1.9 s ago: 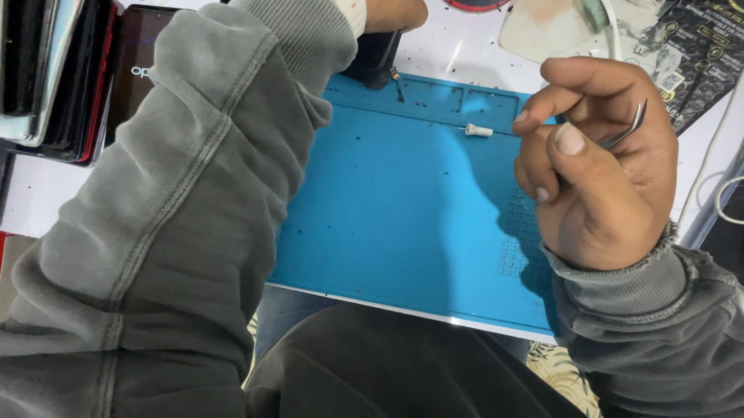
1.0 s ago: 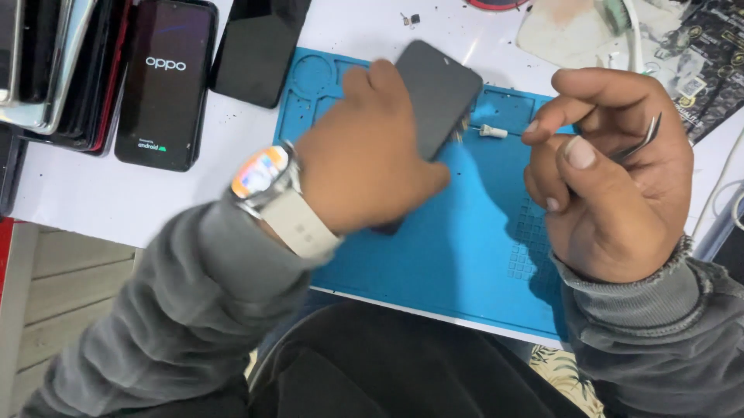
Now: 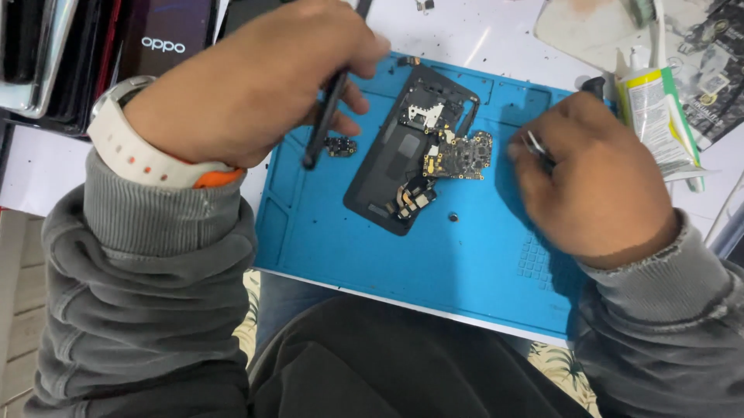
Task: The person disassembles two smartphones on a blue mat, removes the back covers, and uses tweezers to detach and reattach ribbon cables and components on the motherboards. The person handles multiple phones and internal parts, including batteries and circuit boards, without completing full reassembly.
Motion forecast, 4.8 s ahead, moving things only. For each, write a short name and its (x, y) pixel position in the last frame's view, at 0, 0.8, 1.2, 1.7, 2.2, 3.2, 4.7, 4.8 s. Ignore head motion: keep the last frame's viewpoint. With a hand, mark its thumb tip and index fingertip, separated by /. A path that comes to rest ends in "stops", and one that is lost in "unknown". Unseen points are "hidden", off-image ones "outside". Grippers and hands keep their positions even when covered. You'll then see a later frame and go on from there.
phone body with screen and exposed battery: (335, 87) (557, 85) (578, 261) (583, 204) (568, 267) (530, 220) (516, 226) (516, 226)
curved metal tweezers: (537, 147) (659, 90) (672, 245) (667, 250) (662, 255) (593, 244) (646, 133) (652, 135)
small black part with copper connector: (408, 60) (408, 60) (408, 60) (405, 61) hidden hidden hidden (370, 73)
left hand: (370, 39)/(379, 71) (411, 55)/(473, 51) outside/(313, 16) (394, 58)/(401, 63) (375, 48)/(376, 67) (356, 33)/(402, 39) unknown
right hand: (523, 147)/(528, 141) (602, 121)/(626, 88) (618, 265)/(620, 220) (621, 221)/(623, 186) (604, 266)/(595, 230) (558, 246)/(588, 190) (574, 136)/(615, 87) (577, 135)/(619, 87)

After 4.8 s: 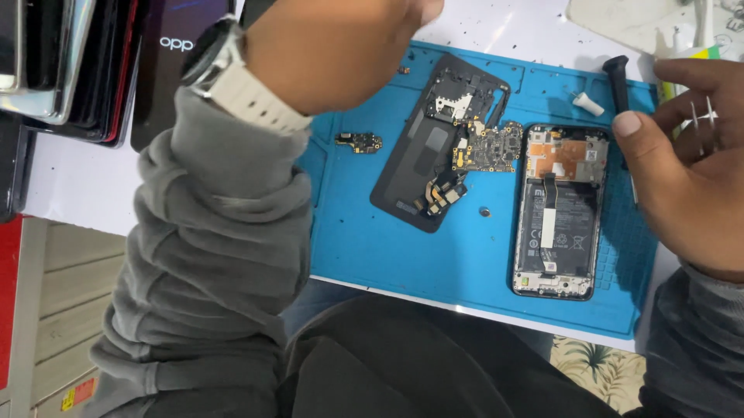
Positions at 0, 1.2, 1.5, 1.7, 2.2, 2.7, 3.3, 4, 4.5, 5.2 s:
phone motherboard: (488, 146) (488, 146) (489, 144) (486, 158) (540, 140) (537, 168) (540, 136) (539, 145) (538, 139) (477, 151)
curved metal tweezers: (701, 118) (571, 144) (548, 136) (567, 148) (679, 107) hidden hidden hidden hidden (629, 161)
small front camera module: hidden hidden hidden (502, 58) (511, 50) (562, 105) (604, 151) (580, 156) (574, 160) hidden
left hand: outside/(385, 28) (451, 66)/(474, 53) unknown
right hand: (616, 121)/(662, 68) (527, 173)/(537, 105) (510, 180)/(527, 111) (520, 171)/(532, 132) (584, 118)/(605, 98) (582, 161)/(605, 108) (617, 156)/(625, 144) (602, 148)/(592, 153) (589, 150)/(582, 157) (645, 151)/(631, 138)

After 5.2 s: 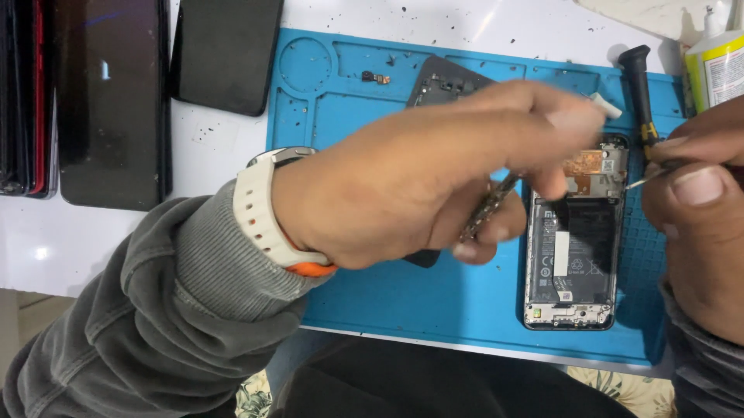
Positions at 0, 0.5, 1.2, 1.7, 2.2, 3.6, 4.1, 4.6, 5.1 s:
phone motherboard: (488, 209) (561, 191) (554, 181) (558, 177) (564, 179) (528, 110) (470, 56) (441, 54) (414, 53)
curved metal tweezers: (657, 173) (640, 175) (686, 192) (732, 208) (730, 211) hidden hidden (503, 260) (578, 250)
black multi-lens camera module with orange ribbons: (440, 231) (440, 231) (440, 231) (440, 231) (440, 231) (440, 231) (440, 231) (436, 228) (480, 223)
left hand: (561, 155)/(597, 120) (572, 175)/(613, 192) (564, 196)/(546, 206) (566, 193)/(522, 219) (558, 193)/(508, 217) (549, 113)/(537, 161) (455, 50)/(516, 7) (369, 35)/(410, 7) (403, 3)/outside
right hand: (679, 164)/(657, 144) (666, 158)/(643, 147) (606, 175)/(601, 164) (595, 171)/(597, 174) (595, 173)/(598, 177) (633, 154)/(629, 126) (547, 182)/(557, 145) (494, 248)/(458, 222) (520, 232)/(505, 199)

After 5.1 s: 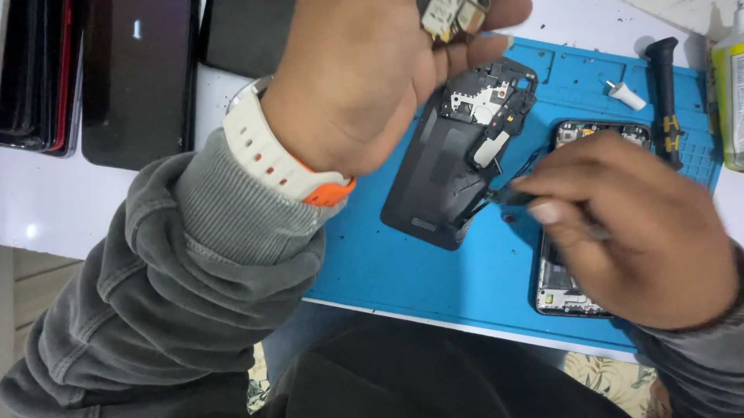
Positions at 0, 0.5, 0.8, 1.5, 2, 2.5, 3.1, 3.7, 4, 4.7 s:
phone motherboard: (456, 16) (550, 92) (576, 137) (579, 166) (574, 189) (579, 183) (582, 183) (596, 170) (592, 171) (592, 176)
curved metal tweezers: (595, 230) hidden hidden hidden (727, 215) (734, 186) outside hidden hidden hidden
black multi-lens camera module with orange ribbons: (502, 199) (665, 140) (634, 136) (624, 139) (610, 144) (604, 142) (617, 143) (615, 139) (607, 147) (606, 162)
left hand: outside (582, 114)/(581, 28) (580, 155)/(590, 125) (586, 159)/(591, 124) (599, 168)/(602, 148) (595, 154)/(600, 140) (611, 146)/(627, 145) (612, 169)/(582, 173) (612, 173)/(569, 183) (609, 185)/(571, 186)
right hand: (539, 211)/(524, 179) (712, 133)/(668, 113) (697, 137)/(685, 105) (692, 143)/(665, 129) (653, 152)/(645, 134) (638, 156)/(638, 143) (652, 155)/(635, 150) (658, 152)/(644, 155) (641, 162)/(640, 158) (633, 172)/(631, 170)

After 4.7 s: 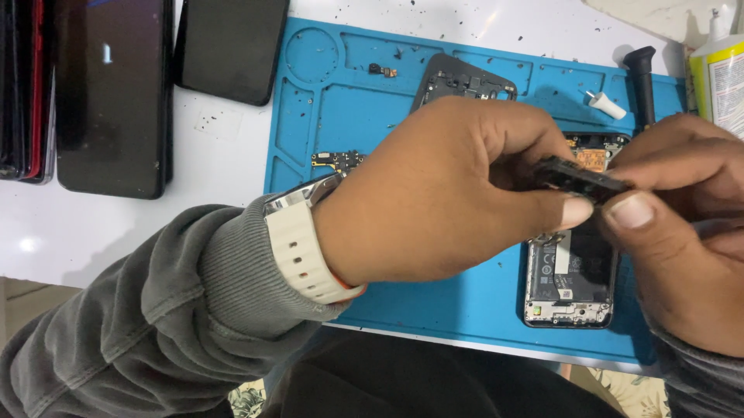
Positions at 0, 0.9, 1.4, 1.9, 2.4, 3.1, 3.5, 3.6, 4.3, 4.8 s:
phone motherboard: (570, 192) (572, 189) (583, 184) (576, 189) (580, 186) (573, 189) (587, 186) (587, 186) (588, 173) (608, 184)
black multi-lens camera module with orange ribbons: (581, 180) (584, 170) (599, 153) (591, 166) (596, 156) (588, 169) (606, 162) (606, 161) (592, 149) (602, 140)
left hand: (584, 205)/(546, 206) (587, 213)/(545, 207) (582, 217)/(537, 200) (577, 206)/(526, 207) (569, 201)/(517, 197) (570, 204)/(500, 198) (587, 221)/(539, 205) (588, 217)/(549, 209) (588, 201)/(558, 186) (598, 168)/(579, 194)
right hand: (612, 185)/(611, 182) (626, 173)/(617, 176) (656, 158)/(637, 170) (628, 163)/(610, 190) (639, 164)/(618, 168) (627, 175)/(603, 184) (653, 172)/(635, 195) (652, 173)/(638, 184) (626, 184)/(619, 170) (648, 180)/(642, 145)

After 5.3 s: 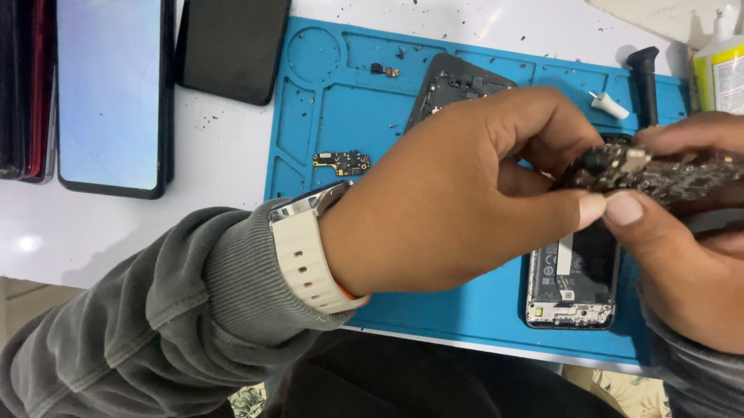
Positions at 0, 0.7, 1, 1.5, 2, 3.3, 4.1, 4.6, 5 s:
phone motherboard: (657, 176) (659, 185) (661, 191) (655, 165) (635, 179) (546, 55) hidden hidden hidden
curved metal tweezers: hidden hidden hidden hidden hidden (518, 261) (711, 206) (695, 194) (666, 208)
black multi-lens camera module with orange ribbons: (593, 165) (583, 182) (585, 185) (580, 156) (570, 157) (475, 36) hidden hidden hidden
tiny square camera module: hidden hidden hidden hidden hidden (479, 207) (587, 183) (581, 188) (560, 194)
left hand: (595, 201)/(590, 183) (585, 213)/(586, 191) (584, 218)/(590, 194) (592, 194)/(592, 167) (593, 183)/(582, 177) (508, 48)/(518, 23) (469, 189)/(472, 181) (566, 204)/(540, 206) (543, 197)/(508, 204)
right hand: (607, 189)/(652, 142) (611, 188)/(651, 161) (616, 183)/(643, 173) (644, 181)/(656, 154) (614, 187)/(633, 164) (498, 230)/(487, 209) (605, 178)/(597, 183) (592, 183)/(578, 196) (580, 178)/(573, 203)

